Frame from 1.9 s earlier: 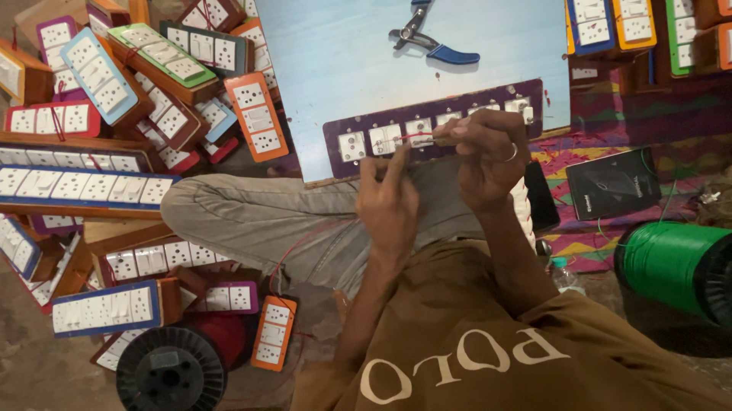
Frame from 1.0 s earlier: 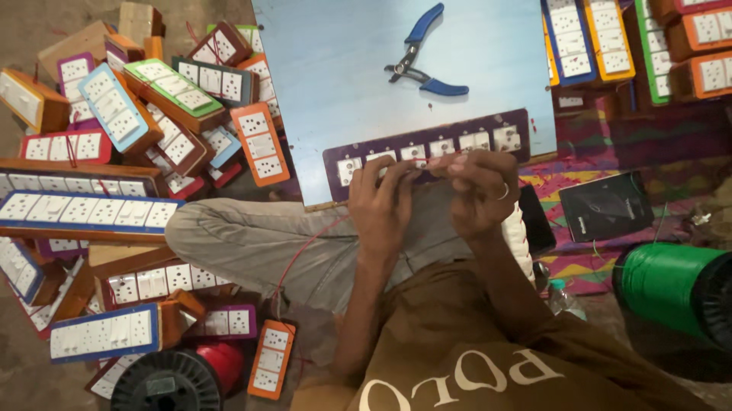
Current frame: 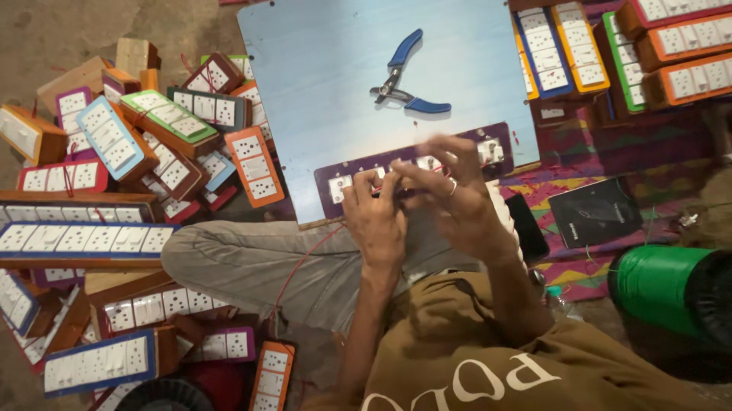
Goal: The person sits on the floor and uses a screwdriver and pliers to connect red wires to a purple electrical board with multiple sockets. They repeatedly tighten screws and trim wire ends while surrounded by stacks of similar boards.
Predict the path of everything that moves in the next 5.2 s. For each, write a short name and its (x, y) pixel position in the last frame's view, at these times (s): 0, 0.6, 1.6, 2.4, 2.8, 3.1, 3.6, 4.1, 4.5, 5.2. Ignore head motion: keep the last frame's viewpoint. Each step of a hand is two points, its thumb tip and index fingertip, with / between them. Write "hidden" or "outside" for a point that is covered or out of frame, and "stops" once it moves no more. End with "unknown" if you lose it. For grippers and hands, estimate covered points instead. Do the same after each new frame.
blue-handled pliers: (405, 85) (405, 85) (426, 59) (394, 213) (411, 227) (422, 221) (446, 196) (436, 190) (434, 189) (450, 115)
yellow-handled screwdriver: (399, 171) (403, 166) (386, 145) stops
red wire: (309, 253) (311, 252) (298, 249) (278, 258) (287, 267) (304, 269) (309, 266) stops
left hand: (393, 201)/(397, 170) (397, 204)/(401, 171) (403, 176)/(388, 172) (369, 200)/(362, 192) (380, 209)/(376, 199) (403, 233)/(384, 228) (390, 189)/(383, 181) (387, 178)/(378, 192) (391, 176)/(385, 180) (406, 173)/(390, 175)
right hand: (421, 191)/(411, 173) (424, 190)/(411, 170) (426, 116)/(423, 40) (400, 232)/(392, 218) (400, 241)/(399, 213) (416, 236)/(414, 210) (436, 205)/(450, 167) (429, 209)/(433, 153) (430, 207)/(427, 149) (429, 150)/(458, 87)

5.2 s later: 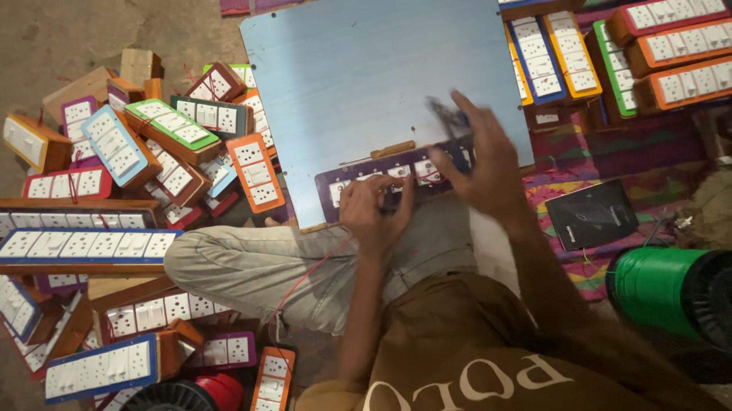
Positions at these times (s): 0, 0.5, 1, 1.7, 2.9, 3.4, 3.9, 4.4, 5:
blue-handled pliers: (450, 121) (424, 68) stops
black smartphone: (524, 229) (524, 229) (525, 233) (683, 27) outside hidden hidden hidden hidden
left hand: (408, 178)/(392, 180) (395, 178)/(380, 185) (397, 179)/(384, 181) (398, 179)/(386, 180) (394, 179)/(379, 190) (393, 182)/(373, 198) (392, 184)/(379, 188) (395, 185)/(376, 201) (389, 185)/(373, 197)
right hand: (430, 155)/(456, 93) (529, 192)/(556, 175) (511, 226)/(513, 229) (633, 61)/(630, 34) outside unknown

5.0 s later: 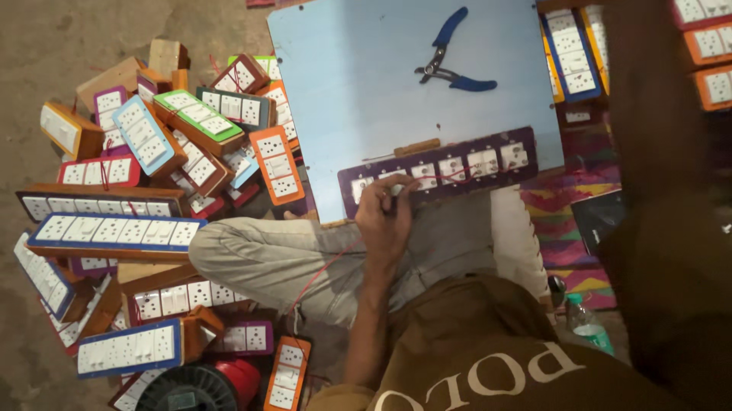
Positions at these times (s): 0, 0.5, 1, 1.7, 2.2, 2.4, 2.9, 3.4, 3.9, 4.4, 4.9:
yellow-handled screwdriver: (409, 150) (414, 145) (454, 175) (429, 201) (419, 200) (419, 198) (426, 195) (428, 201) (418, 197) stops
left hand: (410, 184)/(393, 196) (393, 199)/(378, 188) (402, 194)/(387, 193) (396, 198)/(395, 182) (396, 197)/(393, 186) (397, 197)/(395, 187) (398, 200)/(396, 185) (396, 200)/(395, 186) (412, 201)/(381, 183) (411, 202)/(382, 185) (409, 203)/(394, 194)
right hand: (467, 45)/(453, 48) (415, 143)/(423, 142) (450, 172)/(445, 171) (413, 200)/(423, 195) (419, 206)/(417, 193) (421, 206)/(416, 193) (418, 191)/(421, 186) (424, 192)/(414, 183) (423, 194)/(425, 180) (423, 195)/(423, 186) (423, 192)/(423, 180)

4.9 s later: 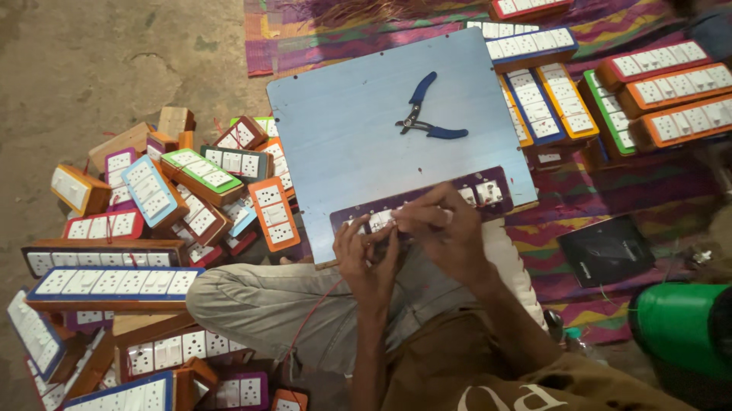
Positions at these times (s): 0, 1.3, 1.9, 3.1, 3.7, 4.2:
yellow-handled screwdriver: (399, 221) (393, 221) (385, 218) (400, 219) (381, 225) (385, 223)
red wire: (317, 305) (317, 303) (306, 307) (309, 306) (307, 307) (303, 311)
left hand: (394, 233)/(380, 225) (392, 230)/(364, 216) (388, 226)/(376, 223) (393, 233)/(356, 221) (380, 231)/(358, 224) (380, 229)/(355, 230)
right hand: (404, 220)/(402, 209) (400, 220)/(391, 210) (394, 223)/(382, 211) (394, 226)/(397, 204) (372, 232)/(383, 204) (391, 223)/(389, 205)

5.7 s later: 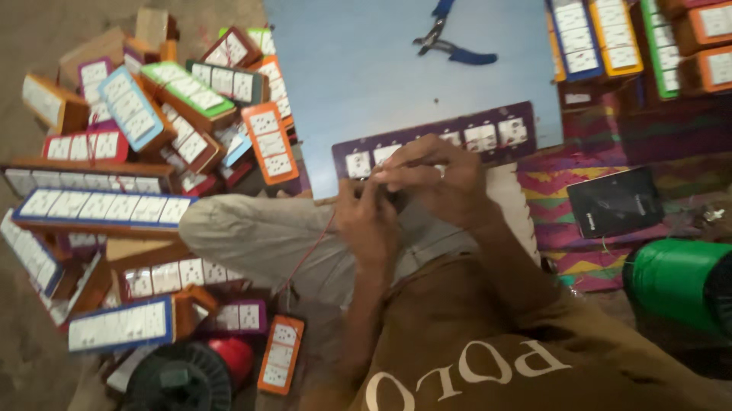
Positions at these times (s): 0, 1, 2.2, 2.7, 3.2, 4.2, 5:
blue-handled pliers: (446, 38) (446, 38) (446, 38) (446, 38) (446, 38) (434, 202) (373, 215)
yellow-handled screwdriver: (383, 177) (378, 179) (386, 182) (391, 186) (401, 133) stops
red wire: (311, 247) (314, 250) (311, 259) (309, 259) (306, 264) (303, 269) (303, 281)
left hand: (378, 194)/(378, 171) (380, 184)/(366, 168) (379, 188)/(375, 170) (381, 191)/(375, 168) (387, 180)/(376, 174) (370, 189)/(354, 179) (349, 201)/(330, 189)
right hand: (385, 184)/(381, 176) (383, 184)/(376, 159) (391, 194)/(381, 170) (390, 195)/(390, 169) (393, 93)/(392, 71) (435, 199)/(415, 208) (364, 233)/(361, 217)

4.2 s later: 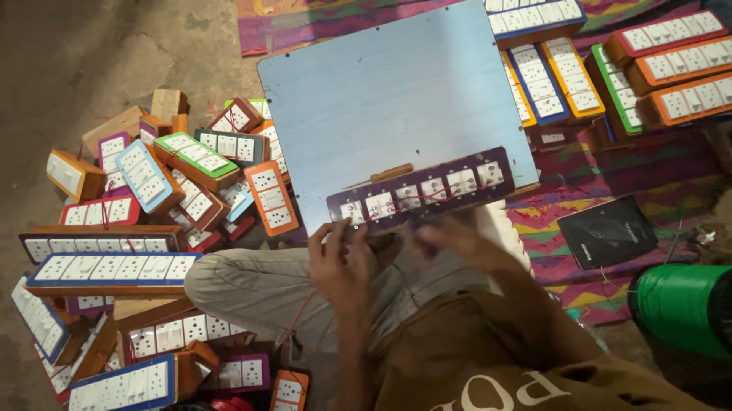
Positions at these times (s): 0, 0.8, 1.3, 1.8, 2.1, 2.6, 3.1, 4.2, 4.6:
blue-handled pliers: (421, 237) (367, 254) (397, 255) (416, 252) (404, 237) (418, 227) (431, 200) (396, 108) (396, 108)
yellow-handled screwdriver: (384, 175) (384, 175) (384, 175) (384, 175) (384, 175) (384, 175) (384, 175) (356, 222) (347, 231)
red wire: (303, 308) (302, 320) (305, 328) (303, 318) (306, 310) (311, 310) (308, 310) (303, 313) (306, 317)
left hand: (362, 230)/(347, 221) (342, 241)/(324, 232) (363, 256)/(356, 246) (360, 240)/(337, 259) (359, 229)/(355, 241) (377, 221)/(358, 229) (378, 217)/(350, 227) (359, 226)/(332, 233) (354, 227)/(334, 230)
right hand: (422, 234)/(406, 245) (360, 271)/(358, 257) (395, 273)/(392, 243) (398, 264)/(402, 237) (403, 252)/(407, 205) (423, 252)/(416, 205) (414, 212)/(427, 184) (360, 213)/(355, 204) (352, 230)/(339, 218)

